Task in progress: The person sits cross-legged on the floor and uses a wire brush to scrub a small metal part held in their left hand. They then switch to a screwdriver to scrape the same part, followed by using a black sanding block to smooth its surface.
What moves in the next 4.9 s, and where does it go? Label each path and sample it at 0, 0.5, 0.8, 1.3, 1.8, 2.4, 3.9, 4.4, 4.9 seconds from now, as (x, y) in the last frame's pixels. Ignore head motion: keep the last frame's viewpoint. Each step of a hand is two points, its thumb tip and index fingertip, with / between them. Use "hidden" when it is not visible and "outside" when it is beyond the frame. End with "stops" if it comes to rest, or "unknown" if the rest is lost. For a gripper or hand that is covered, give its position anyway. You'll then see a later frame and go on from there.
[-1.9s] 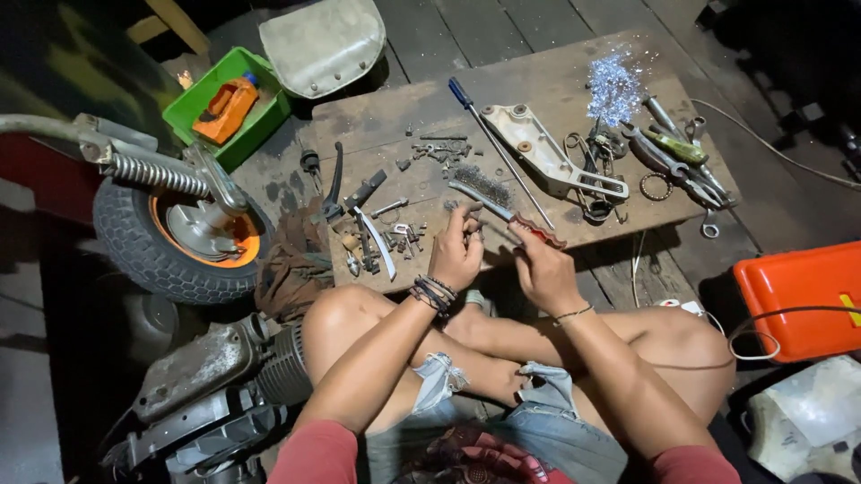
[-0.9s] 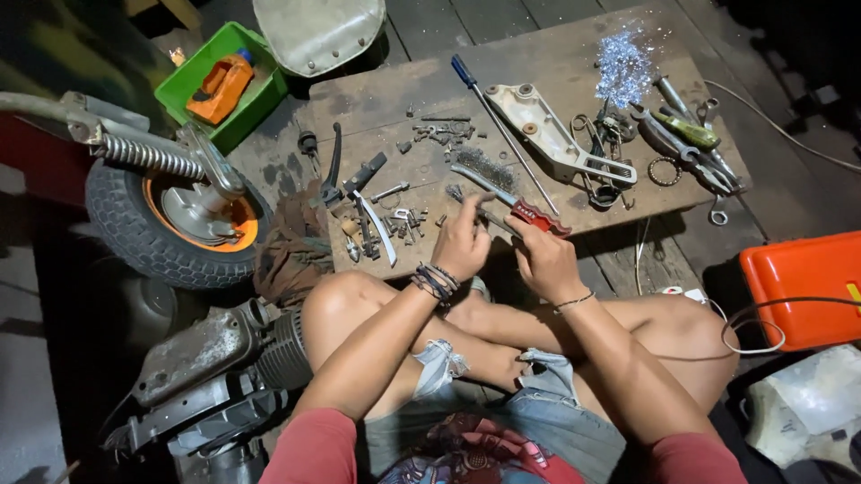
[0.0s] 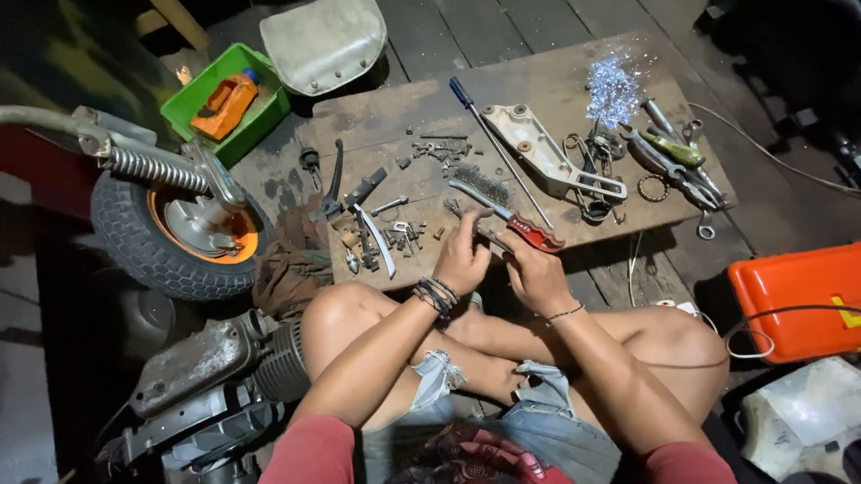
folded black sandpaper: (495, 239) (496, 241) (498, 236) (494, 238) (501, 237) (500, 240) (518, 232) (500, 242) (546, 220)
left hand: (479, 247)/(487, 213) (480, 242)/(483, 203) (477, 237)/(476, 197) (473, 239)/(478, 199) (473, 236)/(474, 201) (473, 235)/(472, 198) (474, 238)/(475, 204) (479, 244)/(483, 208) (487, 244)/(488, 206)
right hand: (509, 257)/(501, 237) (507, 258)/(500, 236) (513, 254)/(505, 234) (510, 253)/(501, 236) (515, 250)/(504, 231) (517, 253)/(506, 234) (534, 247)/(522, 225) (517, 258)/(505, 235) (517, 239)/(526, 225)

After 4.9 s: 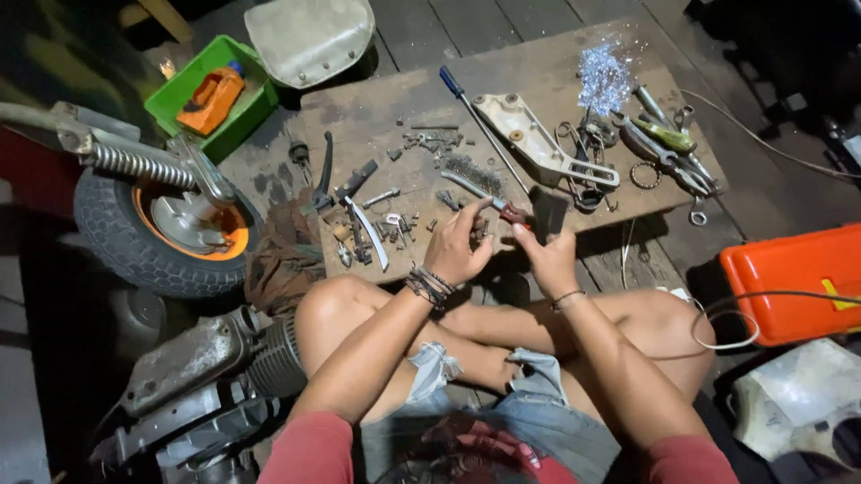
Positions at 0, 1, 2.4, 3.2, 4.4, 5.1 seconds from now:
folded black sandpaper: (548, 214) (533, 205) (508, 196) (497, 219) (472, 206) (491, 207)
small metal part: (479, 225) (479, 227) (466, 196) hidden (470, 218) hidden
left hand: (488, 237)/(490, 199) (492, 239)/(495, 213) (471, 214)/(468, 220) (437, 202)/(432, 193) (472, 230)/(480, 221) (450, 203)/(459, 200)
right hand: (518, 232)/(527, 218) (504, 237)/(510, 234) (502, 210)/(499, 217) (491, 224)/(492, 216) (488, 228)/(483, 205) (499, 227)/(496, 199)

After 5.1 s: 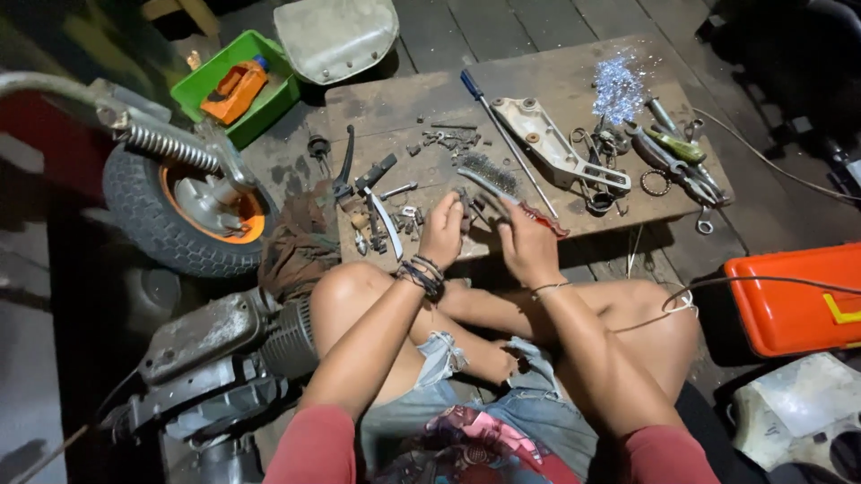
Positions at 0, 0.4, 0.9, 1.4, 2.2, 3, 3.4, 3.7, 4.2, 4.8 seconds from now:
folded black sandpaper: (498, 210) (541, 131) (737, 27) (542, 78) (528, 186) (556, 207) (573, 215) (556, 227) (561, 201) (579, 195)
small metal part: hidden hidden (587, 111) (560, 148) (524, 198) (528, 186) (524, 187) (527, 196) (535, 206) (545, 218)
left hand: (458, 204)/(467, 202) (493, 171)/(500, 179) (581, 110)/(588, 119) (496, 126)/(501, 131) (527, 208)/(538, 208) (523, 200)/(541, 194) (518, 202)/(531, 198) (519, 213)/(539, 197) (539, 233)/(546, 223) (536, 232)/(552, 216)
right hand: (505, 229)/(502, 202) (536, 160)/(556, 121) outside (544, 109)/(543, 99) (547, 222)/(540, 171) (571, 214)/(577, 175) (596, 223)/(596, 178) (583, 235)/(576, 190) (575, 225)/(573, 225) (590, 219)/(591, 218)

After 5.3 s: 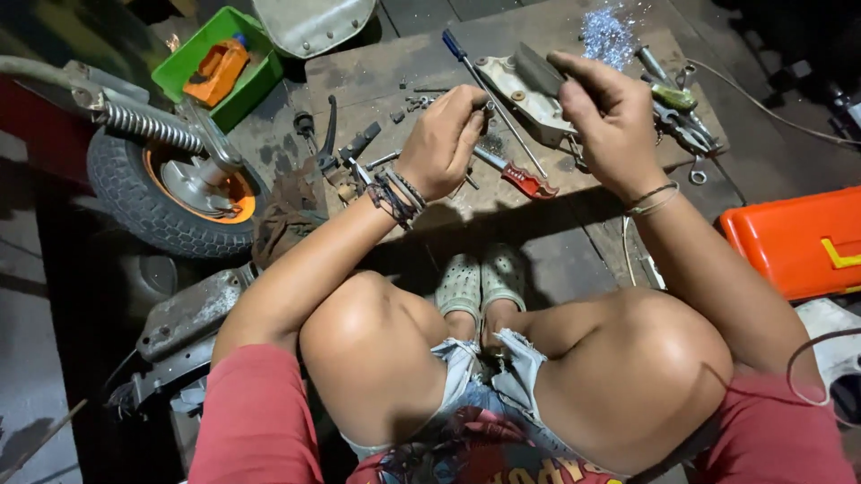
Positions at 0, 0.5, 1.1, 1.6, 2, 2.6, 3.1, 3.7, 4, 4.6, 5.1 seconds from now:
folded black sandpaper: (541, 74) (539, 94) (524, 118) (535, 99) (540, 99) (510, 108) (518, 116) (525, 115) (535, 99) (514, 118) (519, 107)
small metal part: (488, 106) (486, 111) (478, 118) (482, 120) (482, 110) (469, 111) (475, 118) (477, 113) (484, 123) (477, 118) (484, 118)
left hand: (478, 117)/(488, 104) (481, 121)/(482, 117) (471, 129)/(477, 114) (472, 132)/(480, 120) (471, 121)/(477, 109) (461, 124)/(470, 119) (467, 122)/(476, 121) (465, 117)/(478, 114) (476, 131)/(484, 116) stops
right hand: (564, 91)/(552, 58) (550, 101)/(568, 74) (534, 118)/(535, 109) (555, 113)/(551, 92) (558, 111)/(550, 92) (539, 127)/(528, 103) (540, 127)/(532, 108) (534, 126)/(523, 88) (552, 110)/(541, 72) (523, 122)/(513, 95) (526, 113)/(522, 82)

